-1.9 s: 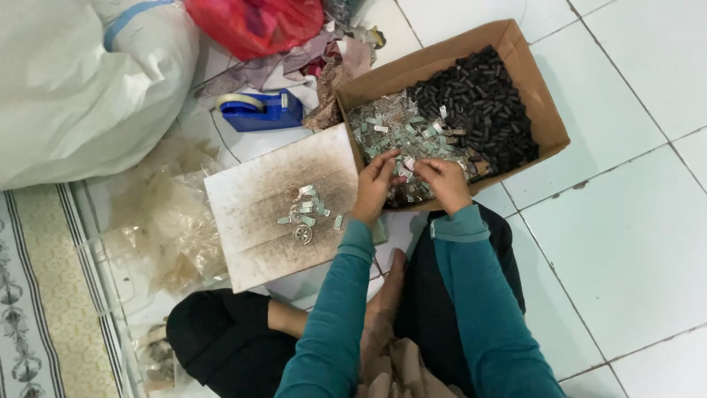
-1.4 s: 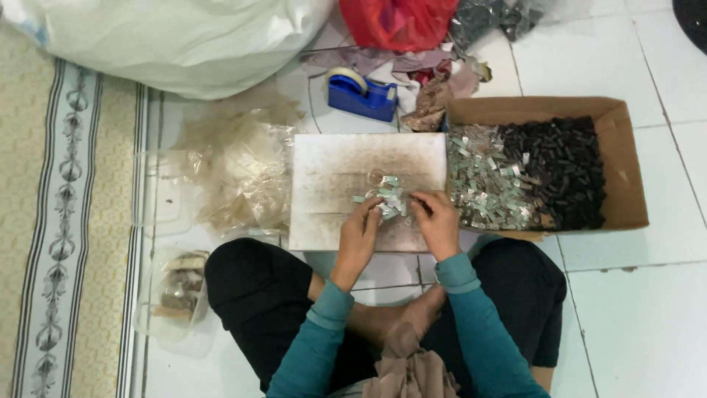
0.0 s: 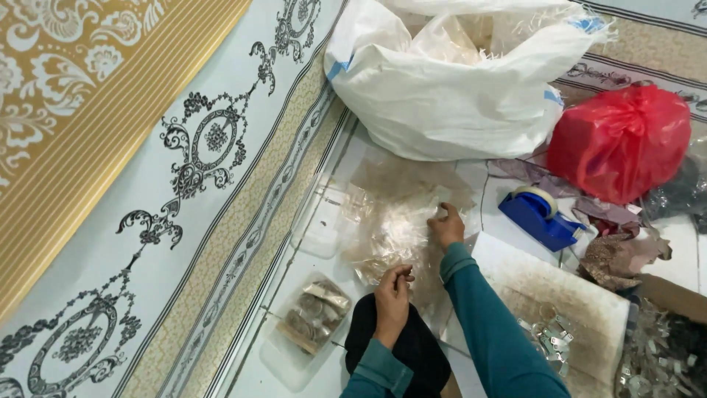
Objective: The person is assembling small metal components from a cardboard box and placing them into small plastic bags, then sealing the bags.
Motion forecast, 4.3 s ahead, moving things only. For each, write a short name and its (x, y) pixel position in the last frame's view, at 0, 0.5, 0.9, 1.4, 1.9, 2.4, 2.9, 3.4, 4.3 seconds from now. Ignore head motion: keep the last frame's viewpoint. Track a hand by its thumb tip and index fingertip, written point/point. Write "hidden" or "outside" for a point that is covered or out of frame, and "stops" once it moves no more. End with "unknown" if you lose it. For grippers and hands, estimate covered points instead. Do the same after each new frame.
small clear plastic bag: hidden (447, 282) (545, 397) outside outside (561, 387) (561, 367) (574, 383) (562, 369)
small round metal ring: hidden hidden hidden hidden hidden (536, 316) (601, 361) (570, 347) hidden
left hand: (404, 280)/(410, 268) (393, 287)/(413, 274) (519, 389)/(523, 389) outside outside/(518, 390) (537, 369)/(548, 335) (539, 348)/(555, 325) (563, 355)/(571, 341) (542, 341)/(563, 323)
right hand: (431, 223)/(443, 204) (487, 303)/(480, 274) outside/(567, 369) outside outside (533, 315)/(545, 313) (610, 365)/(618, 364) (575, 358)/(570, 346) (574, 365)/(580, 357)

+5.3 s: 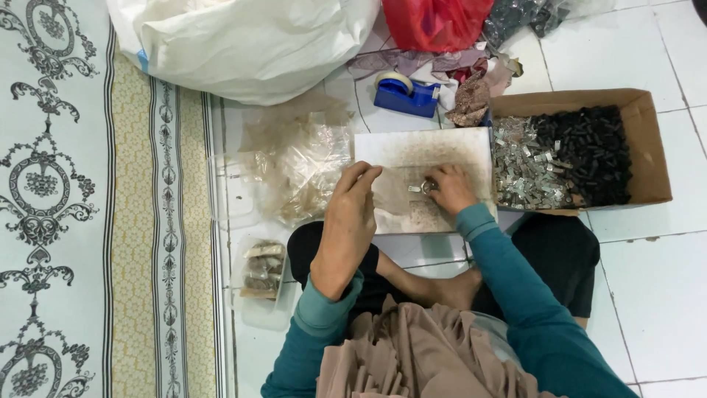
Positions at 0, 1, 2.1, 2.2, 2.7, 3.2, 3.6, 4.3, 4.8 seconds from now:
small clear plastic bag: (393, 190) (402, 192) (402, 185) (409, 183) (408, 175) (401, 174) (407, 179) (415, 181) (418, 172)
small round metal ring: (428, 187) (429, 185) (446, 157) (443, 154) hidden hidden hidden hidden hidden
left hand: (365, 192)/(382, 166) (385, 192)/(398, 171) (386, 181)/(390, 157) (391, 181)/(396, 157) (390, 176)/(397, 144) (381, 174)/(386, 145) (389, 180)/(394, 155) (397, 182)/(402, 156) (397, 173)/(402, 143)
right hand: (430, 193)/(429, 174) (430, 192)/(430, 171) (452, 164)/(453, 144) (452, 162)/(455, 139) (440, 155)/(438, 144) (414, 194)/(418, 189) (435, 213)/(435, 196) (450, 176)/(450, 164) (458, 156)/(456, 145)

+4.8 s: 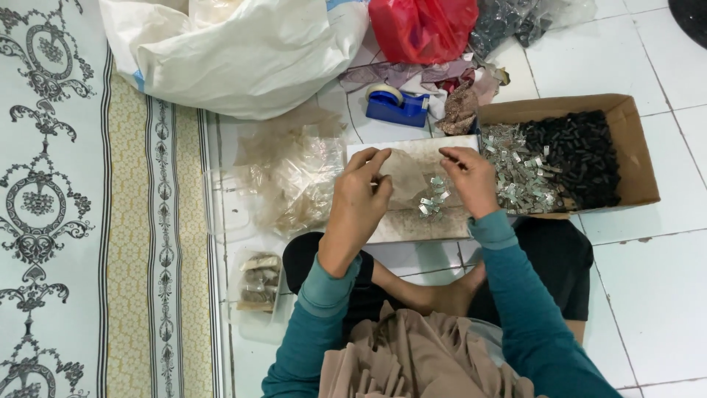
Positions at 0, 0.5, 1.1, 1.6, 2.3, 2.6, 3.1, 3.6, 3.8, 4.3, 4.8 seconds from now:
small clear plastic bag: (404, 177) (393, 169) (399, 176) (392, 166) (393, 172) (395, 168) (404, 175) (397, 161) (396, 183) (398, 177) (402, 175)
small round metal ring: hidden (439, 203) (419, 168) hidden hidden hidden hidden hidden hidden hidden hidden
small round metal ring: hidden hidden hidden hidden (428, 207) (422, 208) (426, 162) hidden hidden hidden hidden
small round metal ring: hidden hidden hidden hidden hidden hidden hidden hidden (430, 193) (430, 200) (405, 148)
left hand: (384, 178)/(389, 149) (376, 173)/(376, 142) (382, 178)/(384, 153) (375, 169)/(376, 139) (376, 174)/(377, 147) (377, 171)/(379, 142) (386, 174)/(389, 147) (379, 166)/(379, 135) (378, 184)/(381, 159) (381, 176)/(384, 152) (384, 169)/(386, 144)
right hand: (444, 162)/(442, 151) (434, 206)/(442, 198) (425, 171)/(430, 164) (433, 180)/(439, 172) (422, 212)/(426, 200) (416, 211)/(423, 205) (425, 169)/(428, 166) (426, 180)/(426, 164) (428, 197)/(430, 183) (430, 195)/(433, 190) (408, 153)/(405, 146)

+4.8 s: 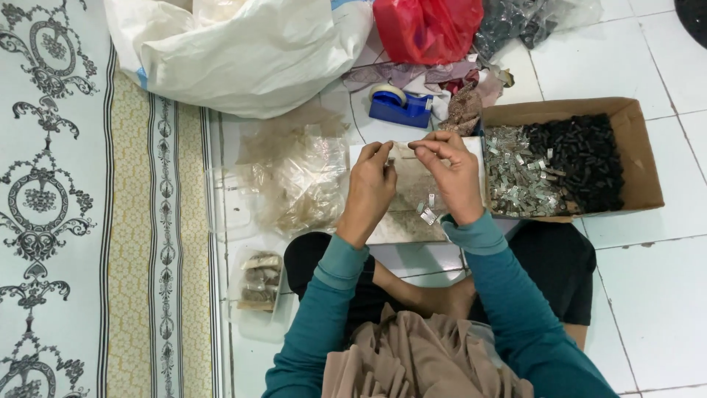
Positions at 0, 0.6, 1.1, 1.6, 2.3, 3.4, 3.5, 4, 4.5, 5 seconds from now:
small clear plastic bag: (409, 174) (400, 179) (400, 173) (397, 173) (400, 176) (403, 153) (402, 166) (396, 167) (398, 150) (394, 166)
small round metal ring: hidden (421, 210) (425, 203) (429, 196) (430, 174) hidden hidden hidden hidden hidden
small round metal ring: hidden hidden hidden hidden hidden (429, 209) (435, 206) (392, 162) hidden hidden
small round metal ring: hidden hidden hidden hidden hidden hidden hidden hidden (436, 213) (425, 195)
left hand: (390, 166)/(393, 142) (383, 178)/(387, 152) (383, 174)/(386, 146) (381, 174)/(384, 147) (383, 178)/(386, 150) (385, 157)/(385, 126) (384, 166)/(386, 138) (379, 167)/(381, 139) (383, 154)/(383, 123) (380, 168)/(379, 139)
right hand: (416, 151)/(412, 144) (415, 215)/(422, 204) (425, 204)/(423, 198) (428, 201)/(424, 190) (427, 180)/(437, 167) (427, 211)/(430, 206) (428, 206)/(431, 203) (411, 154)/(410, 142) (439, 222)/(435, 205) (432, 217)/(440, 212)

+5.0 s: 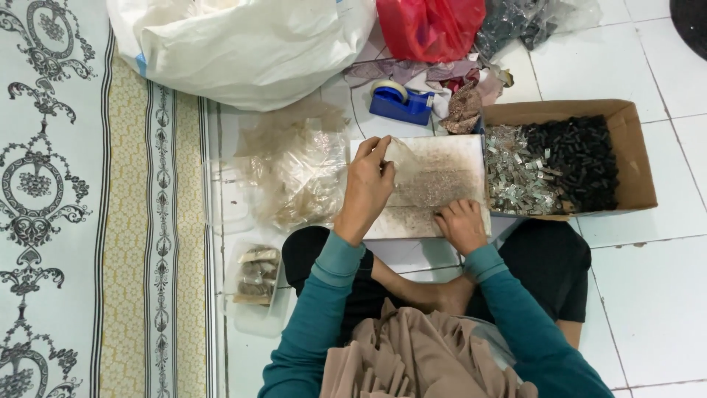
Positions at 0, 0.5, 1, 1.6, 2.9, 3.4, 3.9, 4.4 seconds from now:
small clear plastic bag: (402, 164) (403, 165) (398, 158) (403, 156) (404, 207) stops
small round metal ring: (429, 194) (416, 162) hidden hidden hidden hidden hidden hidden
left hand: (389, 165)/(388, 136) (387, 162)/(388, 136) (382, 153)/(383, 129) (349, 162)/(347, 145) (396, 244)/(404, 232) (385, 220)/(371, 200) (405, 241)/(405, 216) (400, 235)/(404, 221)
right hand: (433, 217)/(441, 212) (418, 164)/(420, 159) (389, 177)/(405, 141) (414, 139)/(410, 139) (426, 233)/(420, 225) (417, 218)/(428, 200) (414, 216)/(413, 206) (408, 242)/(408, 220)

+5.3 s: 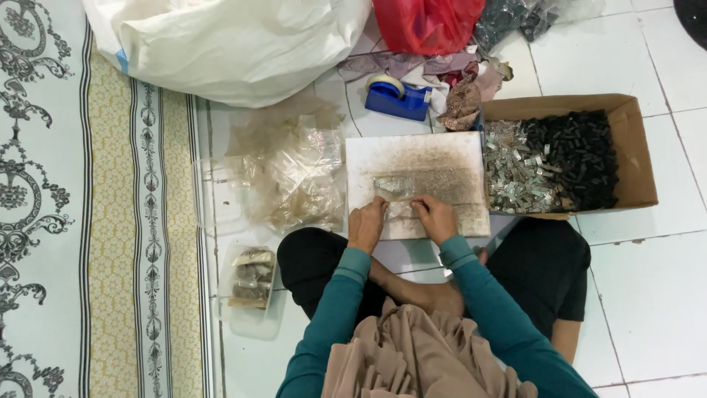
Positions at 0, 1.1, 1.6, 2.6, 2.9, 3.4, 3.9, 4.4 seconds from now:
right hand: (416, 205)/(416, 201) (410, 205)/(412, 204) (414, 202)/(409, 201) (415, 202)/(417, 195) (429, 181)/(430, 180) (432, 104)/(432, 95) (426, 103)/(429, 104) (445, 107)/(442, 108)

